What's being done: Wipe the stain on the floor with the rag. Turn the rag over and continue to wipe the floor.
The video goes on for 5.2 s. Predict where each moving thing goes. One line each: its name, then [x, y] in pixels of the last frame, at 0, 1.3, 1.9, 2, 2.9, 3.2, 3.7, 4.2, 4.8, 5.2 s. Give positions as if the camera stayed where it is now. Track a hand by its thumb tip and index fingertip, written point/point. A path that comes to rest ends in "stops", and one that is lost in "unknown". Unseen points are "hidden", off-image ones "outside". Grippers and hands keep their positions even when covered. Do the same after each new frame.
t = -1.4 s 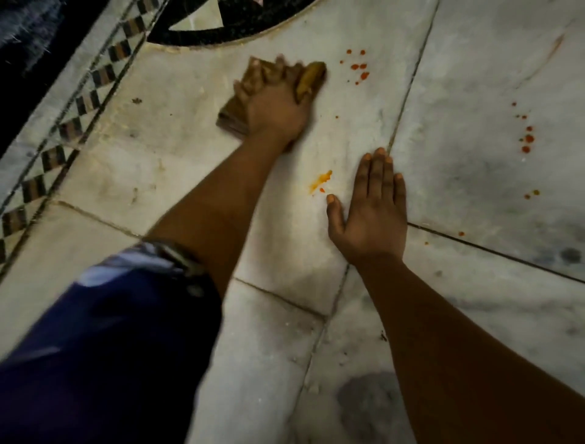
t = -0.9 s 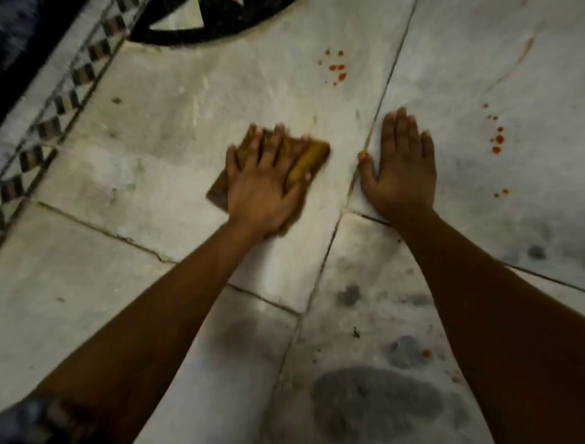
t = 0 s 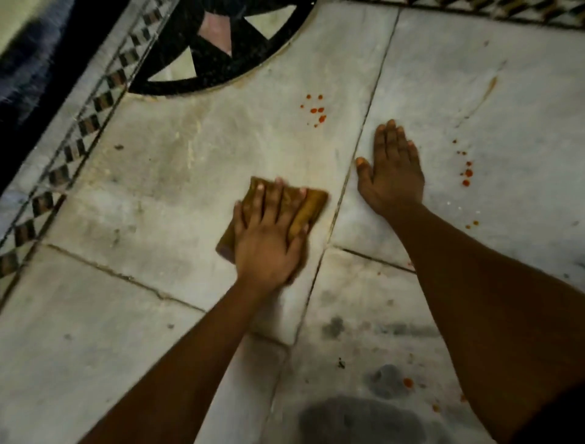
brown patterned rag: [271, 222] [277, 133] [279, 146] [280, 98] [316, 81] [278, 235] [271, 179] [161, 146] [231, 241] [368, 340]
left hand: [304, 222]/[299, 186] [299, 128]/[299, 100] [305, 139]/[304, 110] [306, 82]/[292, 60] [343, 74]/[335, 52] [299, 252]/[317, 218] [293, 187]/[300, 153] [181, 132]/[154, 119] [245, 232]/[234, 209] [385, 321]/[376, 291]
right hand: [360, 158]/[382, 125] [360, 152]/[385, 118] [361, 153]/[386, 117] [361, 153]/[386, 118] [362, 152]/[385, 122] [363, 152]/[387, 124] [360, 154]/[386, 120] [363, 152]/[388, 120] [386, 216]/[408, 179] outside

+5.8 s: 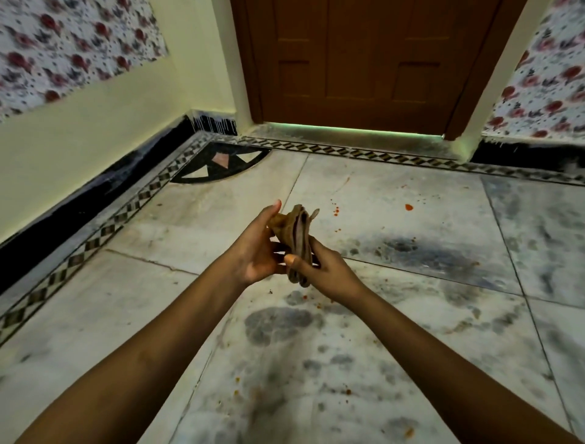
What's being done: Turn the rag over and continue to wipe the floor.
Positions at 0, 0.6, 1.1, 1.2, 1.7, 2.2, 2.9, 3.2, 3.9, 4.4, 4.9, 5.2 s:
brown patterned rag: [295, 242] [306, 247] [293, 263] [286, 258] [297, 247] [316, 260] [304, 278] [295, 279] [292, 224] [297, 230] [333, 207] [319, 197]
left hand: [285, 206]/[304, 232] [317, 255]/[299, 234] [266, 241]/[268, 231] [257, 228]/[261, 219] [302, 229]/[313, 215] [310, 239]/[321, 234] [265, 265]/[245, 241] [270, 251]/[299, 268] [301, 215]/[289, 204] [318, 230]/[313, 217] [351, 205]/[348, 196] [331, 192]/[326, 183]
right hand: [284, 253]/[284, 232] [317, 238]/[297, 240] [322, 247]/[305, 246] [326, 256]/[316, 250] [325, 259]/[303, 264] [340, 262]/[299, 262] [318, 260]/[307, 258] [282, 287]/[279, 256] [368, 250]/[372, 244] [374, 233]/[391, 220] stops

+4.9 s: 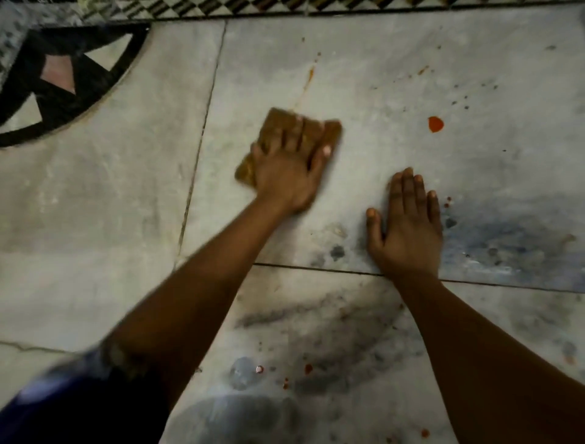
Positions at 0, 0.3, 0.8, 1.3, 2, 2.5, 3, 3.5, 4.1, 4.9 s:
brown patterned rag: [289, 154] [259, 133] [256, 134] [276, 129] [296, 211] [251, 218] [303, 110] [294, 101] [261, 65] [275, 90]
left hand: [323, 147]/[315, 123] [279, 119]/[268, 96] [274, 123]/[255, 99] [295, 118]/[270, 100] [323, 204]/[313, 170] [276, 211]/[275, 179] [326, 97]/[327, 73] [317, 93]/[321, 75] [281, 43]/[270, 30] [302, 77]/[302, 56]
right hand: [372, 207]/[400, 173] [372, 206]/[401, 173] [372, 207]/[401, 173] [372, 207]/[400, 174] [372, 207]/[399, 175] [372, 177]/[401, 147] [331, 163]/[357, 135] stops

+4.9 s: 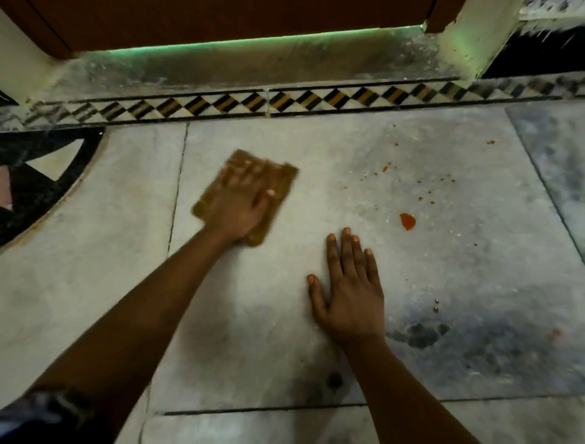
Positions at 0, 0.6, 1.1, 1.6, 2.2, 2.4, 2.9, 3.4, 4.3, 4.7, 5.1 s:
brown patterned rag: [246, 197] [192, 227] [240, 295] [333, 290] [328, 194] [408, 226] [416, 232] [395, 256] [407, 173] [375, 141] [383, 143]
left hand: [274, 186]/[271, 160] [217, 209]/[207, 189] [277, 275]/[259, 246] [365, 277]/[345, 244] [356, 177]/[330, 158] [449, 219]/[437, 188] [454, 229]/[446, 198] [428, 255]/[421, 220] [446, 174]/[436, 151] [421, 131]/[397, 124] [425, 132]/[403, 120]
right hand: [313, 272]/[334, 235] [311, 276]/[333, 232] [480, 316]/[489, 268] [486, 313]/[511, 274] stops

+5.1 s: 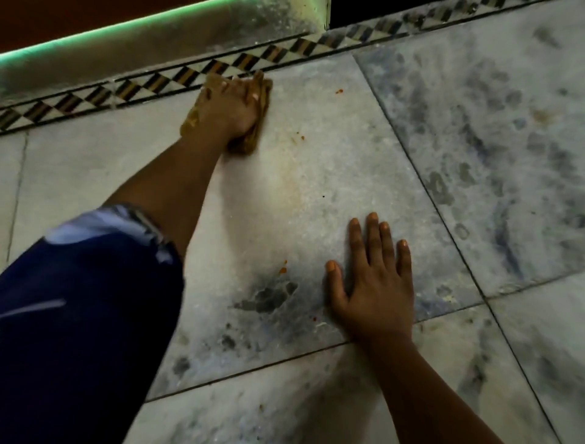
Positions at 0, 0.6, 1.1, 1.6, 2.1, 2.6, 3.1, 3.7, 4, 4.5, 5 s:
brown patterned rag: [228, 112] [309, 169] [267, 218] [251, 207] [314, 102] [308, 138] [276, 156] [259, 188] [247, 299] [284, 299] [321, 267]
left hand: [259, 92]/[246, 84] [342, 159]/[334, 130] [301, 212]/[299, 186] [282, 207]/[276, 167] [348, 91]/[340, 75] [338, 127]/[334, 105] [306, 145]/[303, 122] [280, 175]/[276, 153] [280, 292]/[276, 244] [324, 295]/[321, 253] [359, 261]/[345, 226]
right hand: [332, 260]/[357, 217] [333, 260]/[357, 219] [334, 260]/[357, 220] [333, 261]/[357, 220] [331, 261]/[357, 220] [331, 262]/[356, 220] [333, 261]/[357, 221] [333, 260]/[358, 221] [339, 264]/[354, 218] [388, 286]/[416, 240] [399, 282]/[416, 239]

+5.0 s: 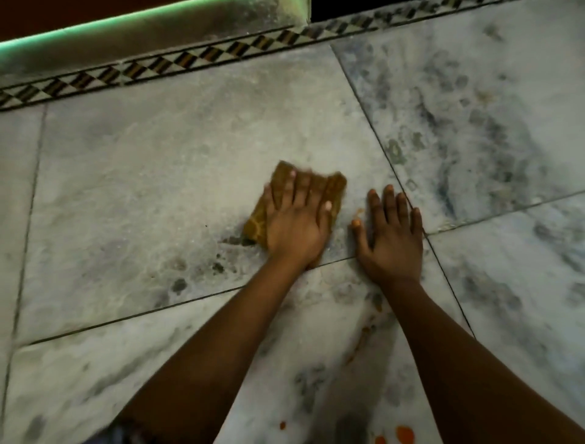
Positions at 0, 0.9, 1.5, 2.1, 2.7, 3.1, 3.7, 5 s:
brown patterned rag: [296, 211] [308, 185] [339, 174] [331, 225] [332, 204] [206, 231] [48, 391] outside
left hand: [325, 203]/[317, 179] [341, 170]/[331, 148] [374, 170]/[371, 150] [370, 233]/[368, 205] [370, 201]/[358, 174] [221, 208]/[205, 193] [52, 364]/[38, 317] [89, 439]/[84, 383]
right hand: [356, 219]/[374, 189] [383, 237]/[408, 206] [386, 237]/[411, 207] [386, 237]/[409, 207] [385, 237]/[411, 206] [386, 241]/[412, 206] [264, 347]/[287, 280] [214, 418]/[238, 337]

